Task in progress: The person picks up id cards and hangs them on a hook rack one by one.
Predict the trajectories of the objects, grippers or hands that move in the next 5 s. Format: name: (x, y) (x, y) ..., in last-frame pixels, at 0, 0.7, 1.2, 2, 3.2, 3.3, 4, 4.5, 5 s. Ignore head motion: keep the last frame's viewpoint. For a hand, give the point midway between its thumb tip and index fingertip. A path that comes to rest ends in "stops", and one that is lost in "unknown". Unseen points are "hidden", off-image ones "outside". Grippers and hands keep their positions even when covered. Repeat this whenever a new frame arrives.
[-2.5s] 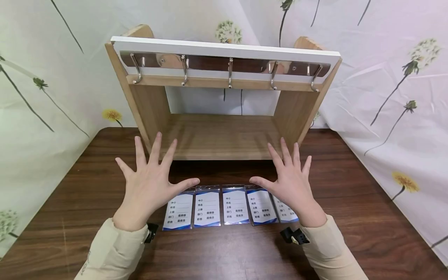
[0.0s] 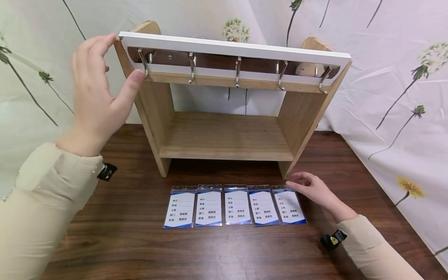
blue and white ID card in clear sleeve: (289, 205) (289, 205) (289, 205) (290, 205) (292, 204) (293, 203) (295, 187) (301, 171) (307, 157)
left hand: (120, 52) (133, 40) stops
right hand: (280, 180) (279, 182) (276, 185) (275, 194) (279, 191) (281, 189) (290, 171) (300, 157) (305, 139)

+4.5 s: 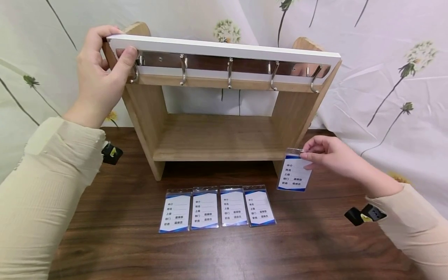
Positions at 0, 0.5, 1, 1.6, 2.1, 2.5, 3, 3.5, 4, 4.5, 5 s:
blue and white ID card in clear sleeve: (295, 170) (301, 156) (308, 126) (304, 115) (301, 114) (298, 111) (300, 110) stops
right hand: (294, 156) (298, 138) (311, 105) (308, 94) (304, 91) (303, 88) (311, 91) (324, 103) (305, 134) (275, 165) (261, 180)

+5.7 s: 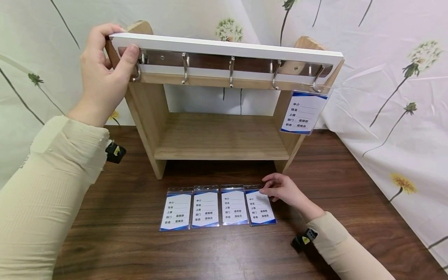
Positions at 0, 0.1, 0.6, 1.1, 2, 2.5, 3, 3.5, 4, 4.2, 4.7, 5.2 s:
blue and white ID card in clear sleeve: (260, 205) (260, 205) (260, 206) (259, 207) (261, 208) (262, 206) (263, 203) (264, 196) (264, 185) (263, 181) (265, 166) (266, 150)
right hand: (253, 186) (252, 187) (248, 193) (247, 196) (250, 194) (253, 191) (254, 183) (256, 176) (257, 164) (257, 159) (261, 143) (264, 127)

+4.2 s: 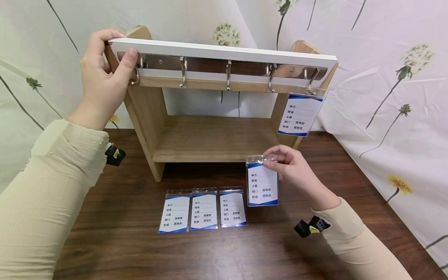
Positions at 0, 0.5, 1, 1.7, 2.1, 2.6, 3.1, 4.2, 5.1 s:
blue and white ID card in clear sleeve: (262, 181) (264, 167) (265, 151) (268, 130) (268, 122) (268, 116) (267, 115) (269, 118) (265, 113)
right hand: (256, 160) (259, 144) (262, 128) (267, 108) (266, 99) (267, 92) (265, 91) (264, 89) (267, 86)

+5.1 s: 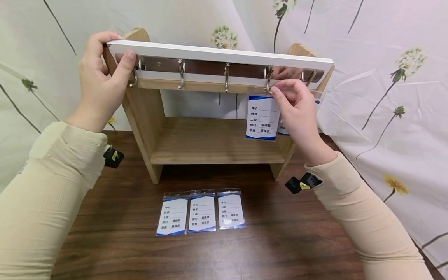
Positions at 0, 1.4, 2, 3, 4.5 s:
right hand: (265, 88) (270, 139) (244, 161) (226, 189) (224, 201)

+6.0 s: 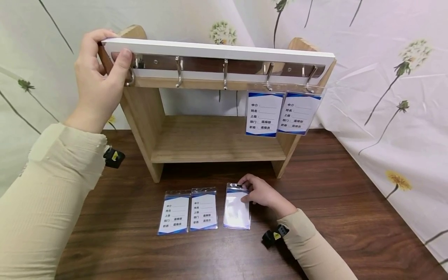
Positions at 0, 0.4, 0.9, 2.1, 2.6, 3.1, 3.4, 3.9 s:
blue and white ID card in clear sleeve: (237, 206) (240, 199) (239, 196) (234, 188) (233, 182) (234, 173) (233, 164) (232, 153)
right hand: (232, 192) (233, 184) (234, 179) (235, 175) (235, 167) (234, 156) (235, 149) (232, 136)

